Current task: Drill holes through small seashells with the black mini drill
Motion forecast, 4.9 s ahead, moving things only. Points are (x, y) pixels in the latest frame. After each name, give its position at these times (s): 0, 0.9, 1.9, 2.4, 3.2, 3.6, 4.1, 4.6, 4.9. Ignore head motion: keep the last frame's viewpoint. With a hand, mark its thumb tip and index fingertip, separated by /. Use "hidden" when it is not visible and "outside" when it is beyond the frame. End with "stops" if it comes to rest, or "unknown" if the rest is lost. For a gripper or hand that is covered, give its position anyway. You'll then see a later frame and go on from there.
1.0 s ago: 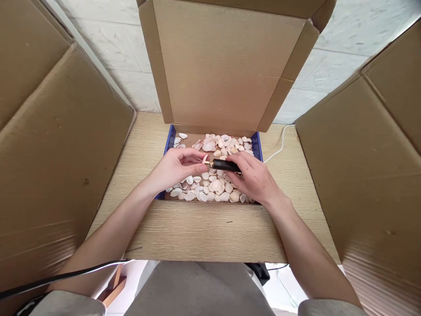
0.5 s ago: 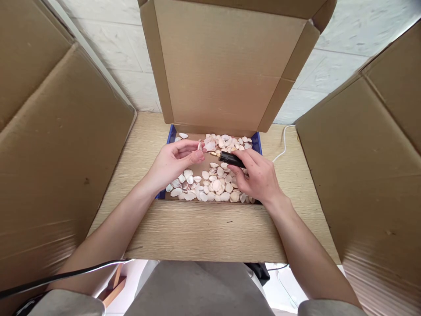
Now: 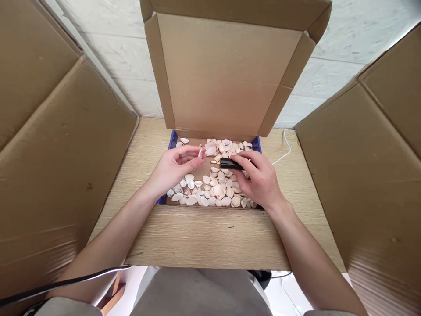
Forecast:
black mini drill: (231, 164) (230, 167) (231, 169) (231, 164) (224, 170) (226, 169) (231, 167) stops
small white seashell: (201, 153) (200, 153) (200, 156) (200, 156) (205, 163) (204, 161) (199, 155) stops
left hand: (208, 159)/(207, 153) (207, 160)/(206, 154) (208, 162)/(206, 157) (208, 163)/(207, 158) (211, 173)/(212, 164) (211, 170)/(209, 162) (206, 162)/(207, 150) (203, 160)/(205, 154) (206, 162)/(208, 151)
right hand: (235, 169)/(230, 159) (231, 174)/(229, 163) (230, 174)/(227, 164) (230, 169)/(229, 158) (222, 178)/(221, 165) (226, 175)/(223, 162) (228, 172)/(227, 160) (230, 172)/(227, 159) (235, 170)/(228, 158)

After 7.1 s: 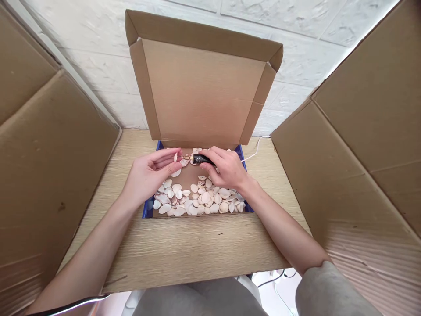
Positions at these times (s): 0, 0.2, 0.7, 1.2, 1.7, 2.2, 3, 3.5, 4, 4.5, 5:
black mini drill: (204, 161) (205, 161) (208, 145) (204, 149) (203, 151) (204, 153) (208, 147) stops
small white seashell: (176, 157) (177, 159) (189, 144) (185, 147) (186, 148) (186, 150) (180, 144) stops
left hand: (185, 163)/(180, 150) (186, 165)/(181, 152) (197, 150)/(194, 139) (192, 151)/(191, 142) (193, 154)/(191, 144) (194, 156)/(192, 146) (189, 150)/(187, 137) (190, 151)/(187, 139) stops
right hand: (202, 163)/(199, 153) (198, 170)/(199, 154) (204, 152)/(204, 143) (200, 155)/(202, 146) (201, 155)/(202, 149) (201, 157)/(202, 152) (207, 150)/(205, 145) (207, 151)/(206, 145) (206, 151)/(206, 145) (207, 149)/(206, 143) (204, 152)/(205, 146)

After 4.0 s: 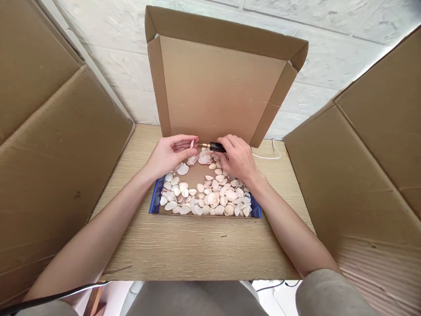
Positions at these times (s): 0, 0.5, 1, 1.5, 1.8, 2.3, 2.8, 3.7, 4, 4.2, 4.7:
black mini drill: (218, 147) (220, 147) (219, 149) (219, 148) (219, 149) (219, 148) (220, 149) (214, 155) (214, 154) (214, 153) (226, 143)
small white seashell: (192, 144) (193, 145) (191, 144) (191, 144) (191, 144) (192, 144) (192, 144) (197, 152) (197, 151) (196, 150) (193, 145)
left hand: (200, 151)/(198, 138) (201, 152)/(199, 141) (200, 150)/(198, 140) (200, 150)/(199, 140) (200, 150)/(199, 140) (200, 151)/(199, 141) (201, 151)/(199, 141) (205, 160)/(204, 148) (205, 159)/(203, 148) (204, 157)/(203, 147) (202, 151)/(199, 139)
right hand: (216, 151)/(216, 144) (217, 149)/(216, 143) (213, 152)/(215, 146) (214, 153)/(215, 145) (213, 154)/(214, 145) (214, 152)/(215, 145) (213, 153)/(214, 146) (207, 161)/(208, 150) (208, 160)/(209, 149) (208, 159)/(209, 149) (219, 146)/(221, 139)

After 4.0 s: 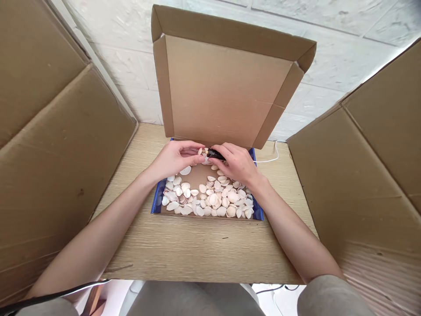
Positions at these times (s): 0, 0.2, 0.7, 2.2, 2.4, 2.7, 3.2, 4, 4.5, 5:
black mini drill: (217, 154) (217, 154) (229, 144) (221, 148) (216, 154) (216, 154) (217, 151) (218, 156) (216, 153) (214, 154)
pink mottled seashell: (195, 161) (195, 161) (195, 161) (181, 143) (180, 137) (183, 139) (193, 146) (197, 150) (197, 149) (193, 146)
left hand: (207, 160)/(206, 148) (207, 157)/(206, 147) (205, 152)/(202, 139) (189, 142)/(188, 138) (183, 136)/(187, 137) (191, 137)/(194, 138) (197, 149)/(200, 139) (201, 155)/(202, 146) (201, 155)/(203, 147) (199, 149)/(199, 141)
right hand: (211, 160)/(211, 150) (211, 159)/(212, 149) (222, 147)/(224, 140) (215, 153)/(216, 142) (210, 159)/(211, 148) (210, 159)/(211, 148) (212, 157)/(212, 145) (212, 159)/(216, 155) (211, 159)/(215, 152) (217, 156)/(215, 154)

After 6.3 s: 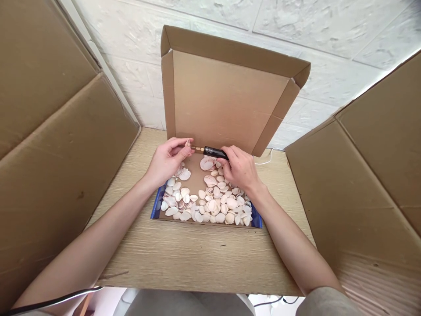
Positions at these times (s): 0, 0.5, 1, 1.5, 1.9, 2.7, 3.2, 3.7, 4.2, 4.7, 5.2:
right hand: (219, 158)/(220, 153) (220, 159)/(219, 154) (220, 160)/(221, 163) (220, 159)/(219, 161) (221, 159)/(221, 157) (218, 159)/(223, 165) (219, 161)/(219, 157) (223, 159)/(219, 153) stops

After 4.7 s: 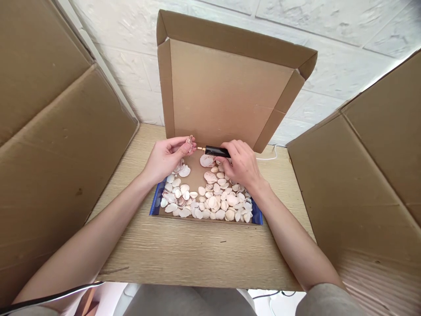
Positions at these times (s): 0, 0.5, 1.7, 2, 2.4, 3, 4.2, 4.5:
pink mottled seashell: (190, 140) (194, 143) (193, 142) (193, 142) (198, 148) (200, 151) (194, 146) (194, 146)
left hand: (195, 144)/(196, 139) (197, 148)/(197, 141) (196, 146)/(198, 143) (196, 146)/(198, 142) (202, 153)/(201, 146) (204, 157)/(204, 149) (201, 153)/(200, 146) (200, 153)/(200, 145)
right hand: (217, 156)/(220, 150) (223, 153)/(220, 148) (223, 155)/(219, 149) (221, 157)/(217, 154) (219, 158)/(214, 152) (217, 160)/(214, 154) (226, 151)/(224, 145) (223, 154)/(223, 155)

